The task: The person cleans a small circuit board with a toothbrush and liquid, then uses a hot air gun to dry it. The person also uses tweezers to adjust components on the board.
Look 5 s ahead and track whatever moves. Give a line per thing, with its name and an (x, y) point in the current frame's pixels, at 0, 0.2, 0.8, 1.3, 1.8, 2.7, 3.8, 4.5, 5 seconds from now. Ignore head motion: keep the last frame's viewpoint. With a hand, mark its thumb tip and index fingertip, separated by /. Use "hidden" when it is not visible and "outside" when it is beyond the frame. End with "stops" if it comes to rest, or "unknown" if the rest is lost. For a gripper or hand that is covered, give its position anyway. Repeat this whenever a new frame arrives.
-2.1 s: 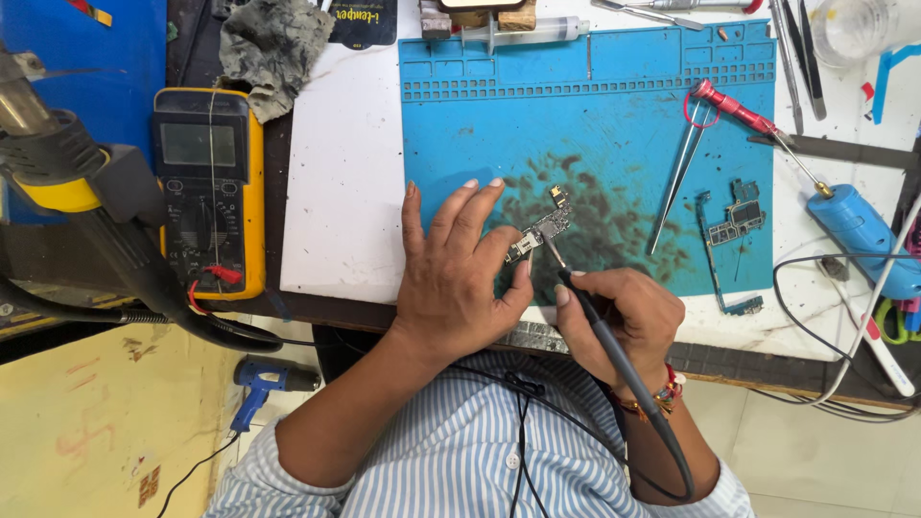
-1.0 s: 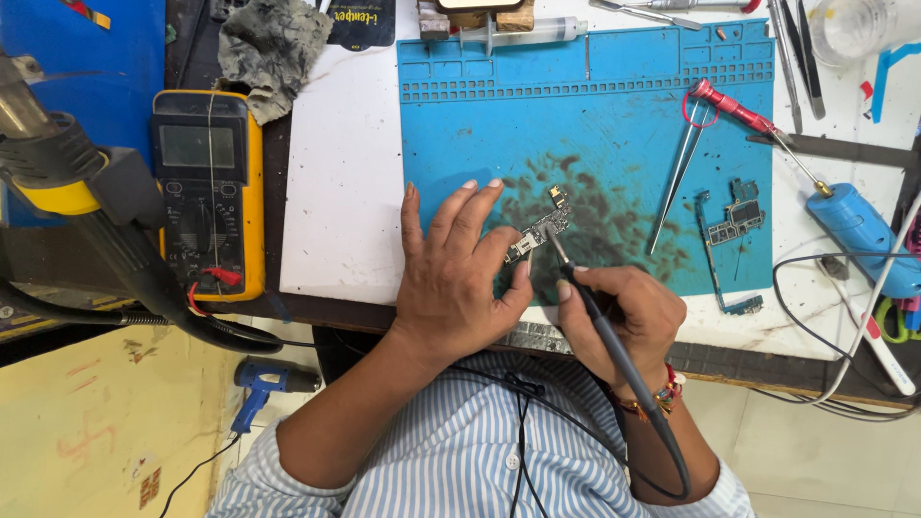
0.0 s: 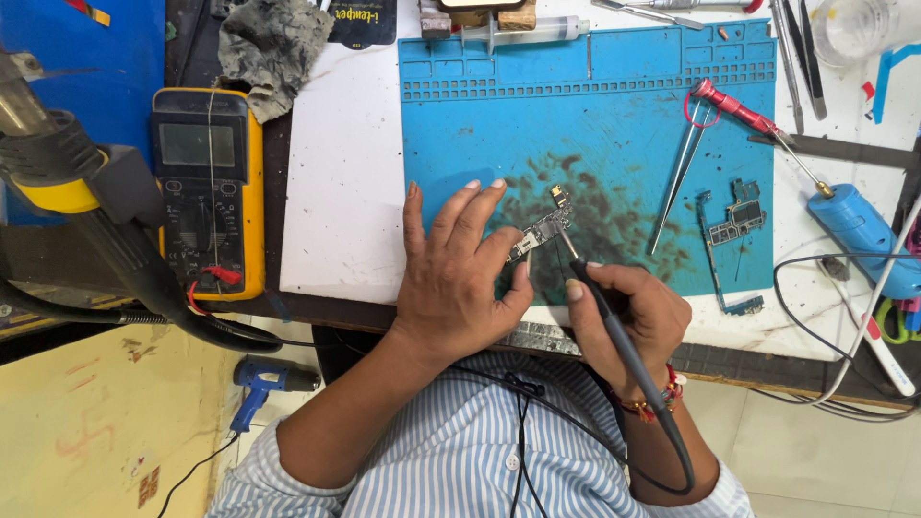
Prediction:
left hand: (523, 269)/(510, 236) (520, 269)/(512, 234) (514, 266)/(513, 232) (506, 269)/(519, 214) (507, 256)/(521, 216) (510, 254)/(513, 228) stops
right hand: (576, 280)/(597, 269) (579, 280)/(597, 268) (576, 289)/(593, 275) (575, 290)/(591, 276) (569, 297)/(584, 285) (562, 289)/(576, 278) stops

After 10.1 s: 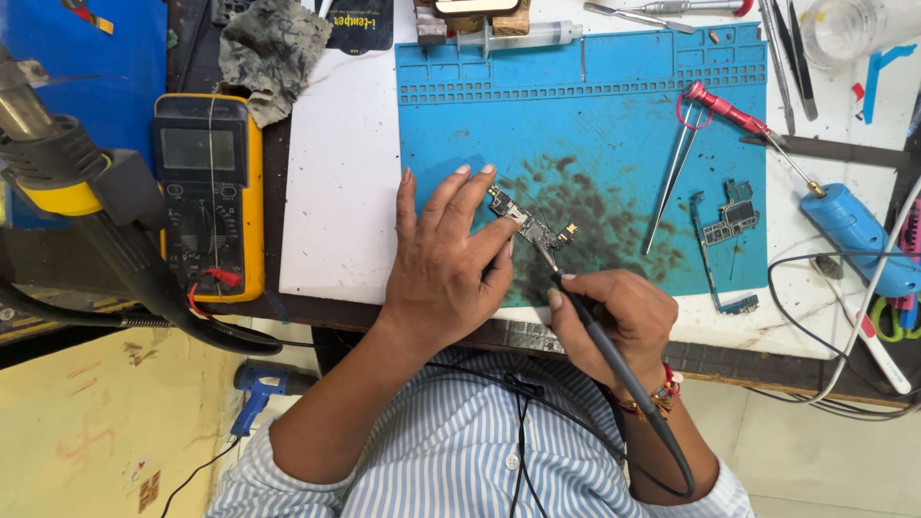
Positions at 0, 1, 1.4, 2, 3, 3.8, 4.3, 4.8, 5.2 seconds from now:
black soldering iron: (603, 342) (607, 337) (606, 341) (607, 345) (610, 342) (649, 330) (711, 295) (630, 323) (624, 321)
right hand: (558, 291)/(571, 281) (564, 284)/(578, 276) (561, 288)/(574, 278) (560, 293)/(575, 282) (566, 291)/(580, 283) (613, 283)/(622, 265) (639, 243)/(639, 242) (569, 273)/(581, 268) (562, 272)/(577, 264)

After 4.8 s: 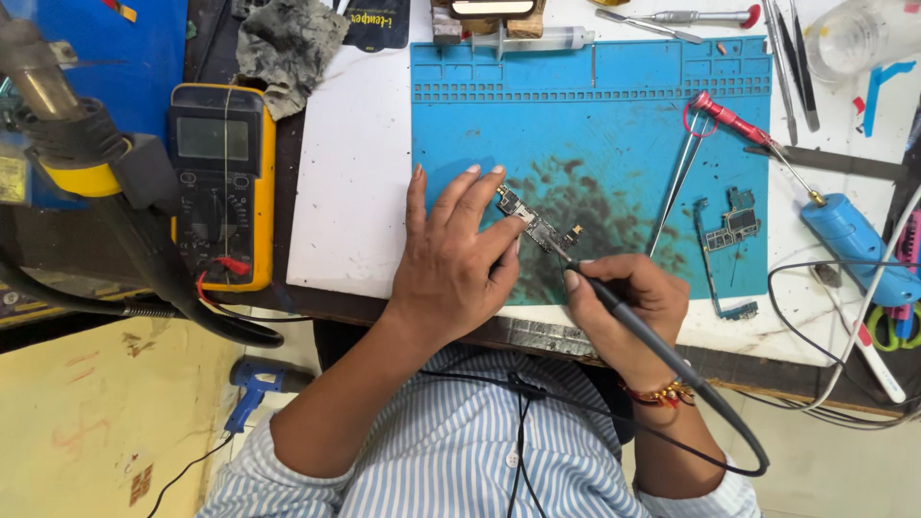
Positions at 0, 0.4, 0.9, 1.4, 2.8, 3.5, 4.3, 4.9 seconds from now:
black soldering iron: (635, 325) (631, 319) (623, 318) (620, 317) (619, 320) (618, 321) (617, 317) (701, 232)
small circuit board: (534, 223) (536, 216) (536, 215) (535, 214) (537, 215) (537, 215) (536, 213) (560, 260)
left hand: (514, 250)/(517, 225) (515, 246)/(517, 223) (515, 245)/(517, 223) (515, 244)/(516, 222) (516, 244)/(518, 222) (515, 243)/(517, 221) (515, 241)/(518, 218) (504, 283)/(511, 252)
right hand: (575, 274)/(587, 269) (569, 273)/(583, 265) (566, 275)/(580, 268) (566, 275)/(578, 268) (565, 277)/(577, 270) (562, 276)/(574, 268) (564, 274)/(575, 265) (536, 101)/(567, 90)

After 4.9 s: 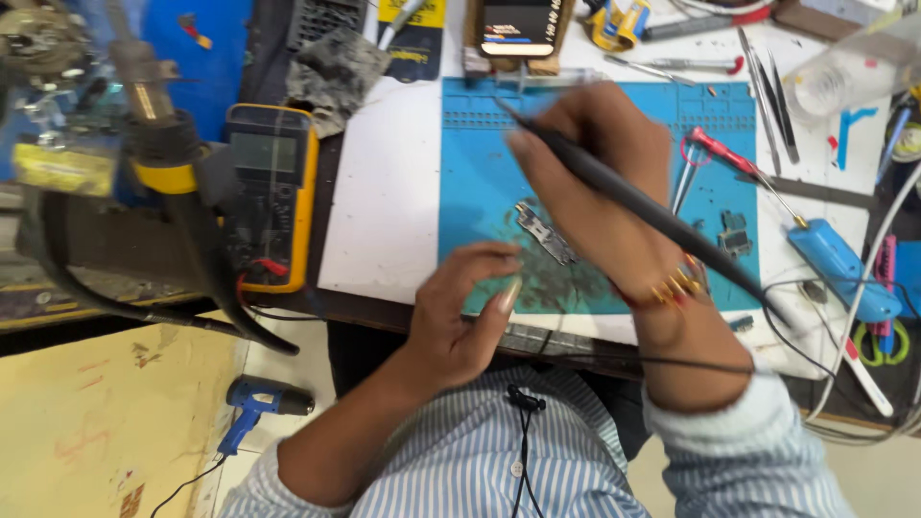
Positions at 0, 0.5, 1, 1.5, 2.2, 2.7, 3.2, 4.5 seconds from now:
black soldering iron: (619, 187) outside outside outside outside outside hidden hidden
white toothbrush: (396, 29) (391, 24) (388, 20) (385, 17) (355, 67) (571, 127) (578, 269) (592, 265)
dirty grey rag: (334, 78) (334, 78) (334, 78) (334, 78) (316, 158) (400, 178) stops
left hand: (503, 295)/(508, 269) (435, 356)/(394, 296) (414, 353)/(342, 322) (482, 385)/(482, 369) (507, 385)/(508, 369) (513, 330)/(501, 288) (559, 290)/(517, 218) (529, 270)/(521, 233)
right hand: (525, 141)/(549, 133) outside outside (400, 60)/(403, 54) (379, 73)/(357, 44) (584, 172)/(571, 132) (604, 288)/(590, 272) (612, 308)/(606, 277)

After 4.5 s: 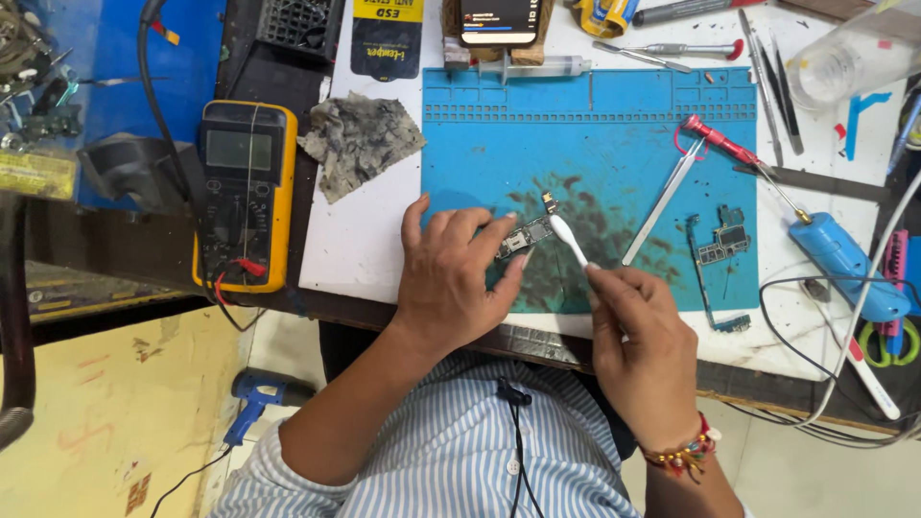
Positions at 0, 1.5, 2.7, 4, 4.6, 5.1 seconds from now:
white toothbrush: (581, 259) (563, 251) (558, 242) (576, 260) hidden hidden
clear plastic bottle: (855, 58) (855, 58) (855, 58) (855, 58) (888, 51) (778, 49)
left hand: (517, 261)/(510, 224) (518, 257)/(517, 232) (517, 254)/(515, 229) (521, 253)/(523, 230) (520, 258)/(519, 229) (544, 253)/(516, 169)
right hand: (599, 303)/(594, 271) (587, 301)/(566, 259) (587, 292)/(566, 255) (601, 305)/(577, 270) (897, 144)/outside (739, 95)/outside

